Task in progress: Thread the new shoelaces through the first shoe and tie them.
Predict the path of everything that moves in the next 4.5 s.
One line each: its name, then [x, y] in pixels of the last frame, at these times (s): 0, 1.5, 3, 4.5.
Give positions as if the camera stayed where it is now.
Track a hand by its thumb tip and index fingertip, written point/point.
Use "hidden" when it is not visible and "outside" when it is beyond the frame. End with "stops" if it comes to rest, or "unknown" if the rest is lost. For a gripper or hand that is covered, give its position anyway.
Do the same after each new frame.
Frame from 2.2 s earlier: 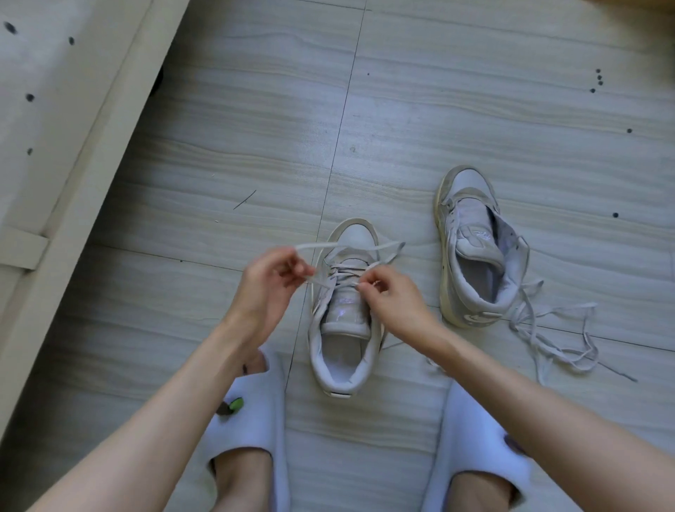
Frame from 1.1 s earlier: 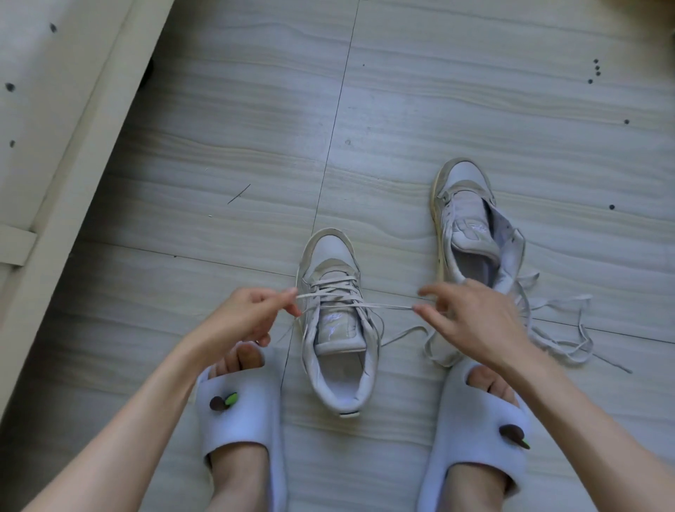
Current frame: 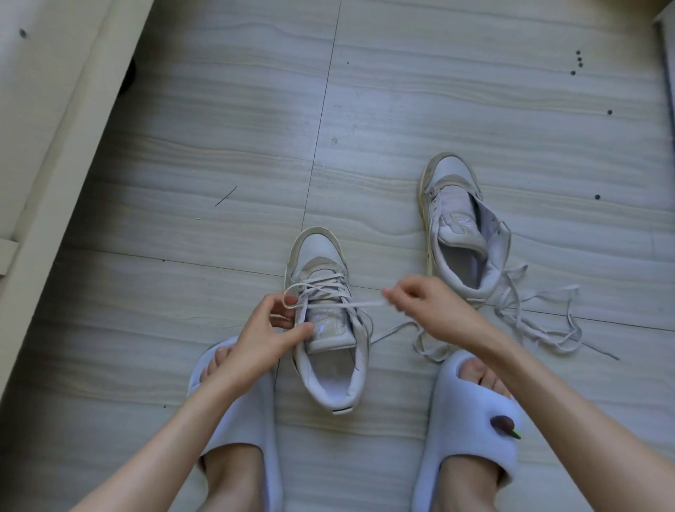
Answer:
white shoelace: [332, 299] [341, 303] [353, 252] [326, 267]
left hand: [311, 325]/[299, 302] [304, 302]/[309, 302] [365, 260]/[355, 267] [200, 203]/[207, 213]
right hand: [380, 283]/[391, 307] [359, 331]/[369, 358] [383, 224]/[386, 247] [390, 289]/[410, 299]

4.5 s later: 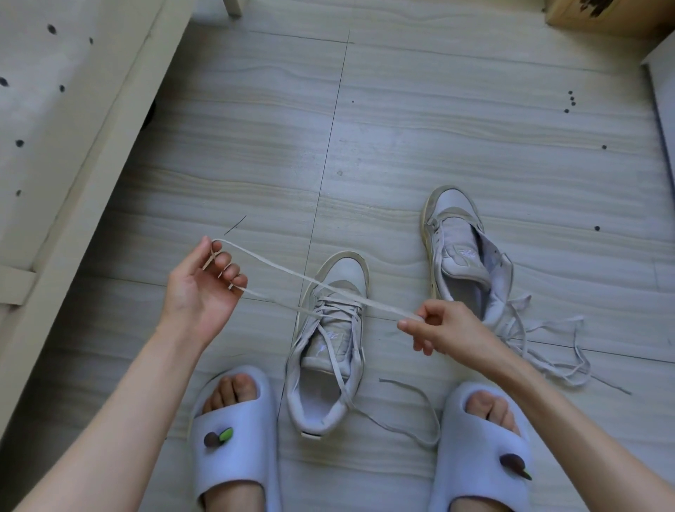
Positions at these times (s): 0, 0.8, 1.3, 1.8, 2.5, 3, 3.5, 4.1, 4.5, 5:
white shoelace: [332, 299] [350, 301] [350, 299] [350, 300] [338, 309] [325, 312] [317, 317] [335, 324] [322, 324] [321, 312]
left hand: [213, 236]/[219, 246] [344, 329]/[344, 325] [349, 328]/[353, 321] [346, 321]/[347, 322] [305, 308]/[298, 322] [306, 328]/[294, 311] [274, 279]/[267, 292] [304, 322]/[294, 333] [302, 329]/[299, 332] [300, 316]/[299, 314]
right hand: [395, 321]/[415, 331] [373, 336]/[373, 337] [372, 326]/[375, 330] [372, 313]/[365, 323] [409, 293]/[400, 289] [334, 338]/[355, 320] [340, 345]/[343, 346] [386, 325]/[376, 329] [334, 324]/[330, 307] [322, 294]/[331, 320]

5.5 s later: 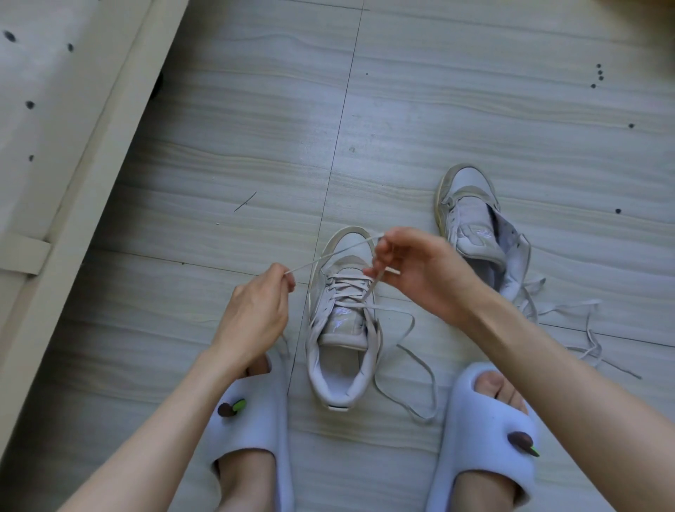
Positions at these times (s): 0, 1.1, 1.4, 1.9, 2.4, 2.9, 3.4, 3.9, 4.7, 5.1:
white and grey sneaker: [344, 318] [344, 318] [344, 318] [341, 316] [340, 320] [339, 322] [345, 318] [353, 306] [363, 314] [363, 314]
white shoelace: [348, 289] [353, 283] [354, 287] [346, 277] [347, 276] [344, 277] [350, 288] [357, 291] [366, 286] [374, 296]
left hand: [281, 278]/[289, 286] [269, 297]/[275, 301] [289, 310]/[291, 315] [319, 291]/[315, 292] [324, 298]/[318, 303] [321, 287]/[326, 301] [265, 233]/[284, 269] [269, 254]/[263, 283] [321, 258]/[328, 281] [335, 267]/[335, 288]
right hand: [377, 239]/[385, 248] [446, 196]/[447, 194] [435, 223]/[425, 219] [345, 306]/[340, 305] [332, 308]/[327, 299] [332, 306]/[330, 306] [399, 254]/[400, 259] [427, 267]/[429, 273] [437, 260]/[450, 277] [422, 296]/[419, 315]

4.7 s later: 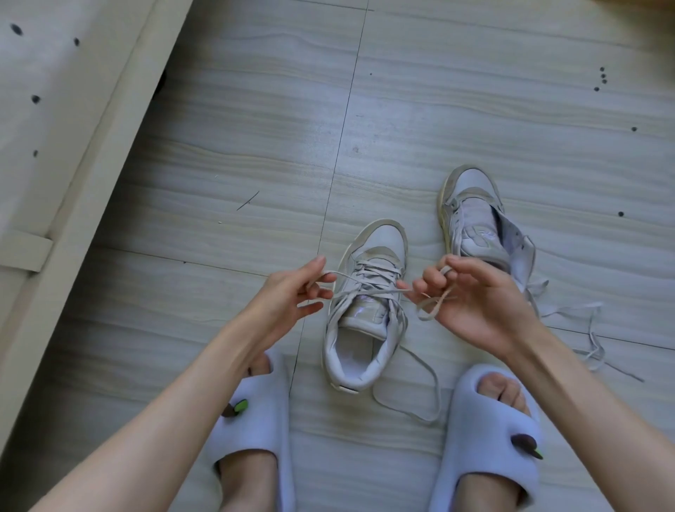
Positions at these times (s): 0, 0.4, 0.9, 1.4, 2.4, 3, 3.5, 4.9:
white and grey sneaker: [366, 306] [366, 306] [366, 306] [377, 321] [331, 290] [332, 292] [339, 288] [339, 288]
white shoelace: [371, 286] [378, 297] [377, 306] [384, 296] [342, 282] [346, 274] [395, 260] [366, 272]
left hand: [326, 258]/[332, 281] [339, 267]/[339, 288] [356, 291]/[351, 302] [351, 323]/[344, 312] [308, 291]/[312, 280] [315, 290]/[314, 278] [387, 280]/[396, 250] [351, 251]/[353, 255]
right hand: [444, 261]/[457, 278] [427, 298]/[423, 316] [405, 329]/[417, 341] [454, 266]/[452, 281] [387, 314]/[392, 334] [405, 264]/[403, 283] [411, 272]/[405, 291] [403, 304]/[396, 317]

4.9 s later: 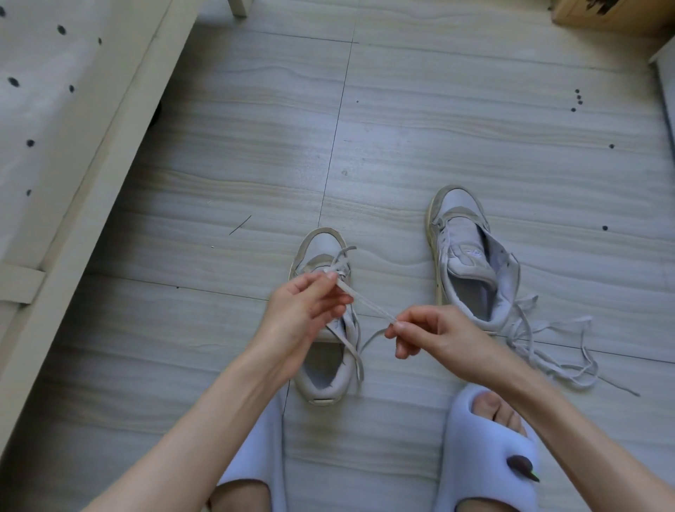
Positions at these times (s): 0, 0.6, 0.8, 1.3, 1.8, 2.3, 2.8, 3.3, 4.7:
white shoelace: [353, 295] [334, 282] [331, 282] [332, 284] [327, 297] [327, 299] [325, 301] [325, 300] [319, 314]
left hand: [337, 274]/[339, 278] [324, 292]/[329, 296] [335, 306]/[338, 303] [339, 304]/[344, 296] [275, 275]/[274, 282] [306, 313]/[298, 316] [269, 273]/[269, 285] [302, 299]/[288, 297] [289, 316]/[282, 322]
right hand: [391, 326]/[384, 339] [373, 291]/[383, 304] [357, 292]/[366, 300] [355, 302]/[354, 310] [411, 282]/[397, 283] [412, 251]/[402, 268] [369, 301]/[373, 303] [377, 274]/[377, 269] [361, 320]/[365, 337]

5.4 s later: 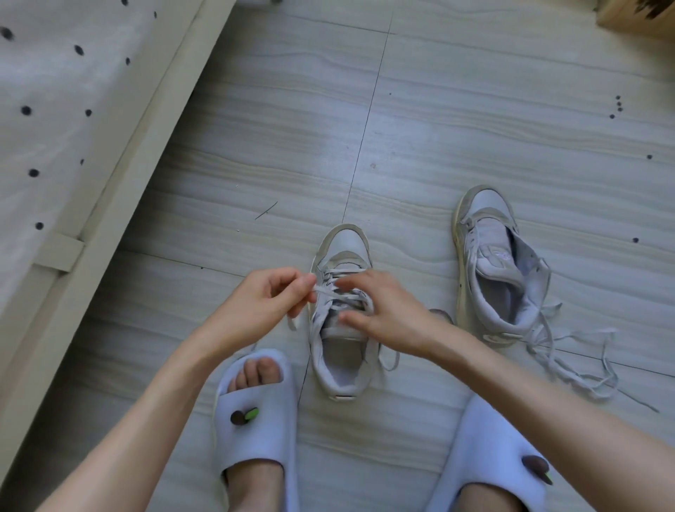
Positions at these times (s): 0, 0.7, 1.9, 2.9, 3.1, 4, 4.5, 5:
white and grey sneaker: [343, 311] [343, 311] [343, 311] [341, 313] [343, 312] [354, 320] [352, 318] [348, 311]
white shoelace: [332, 292] [345, 282] [342, 279] [341, 279] [340, 292] [354, 309] [361, 319] [353, 318]
left hand: [316, 271]/[313, 302] [298, 285]/[302, 292] [296, 299]/[300, 304] [322, 290]/[321, 289] [295, 267]/[294, 273] [320, 302]/[319, 319] [348, 340]/[331, 316] [333, 322]/[323, 311]
right hand: [337, 312]/[331, 287] [383, 246]/[382, 262] [361, 285]/[355, 281] [338, 309]/[338, 312] [369, 303]/[364, 308] [402, 318]/[415, 343] [457, 293]/[480, 315] [376, 350]/[386, 372]

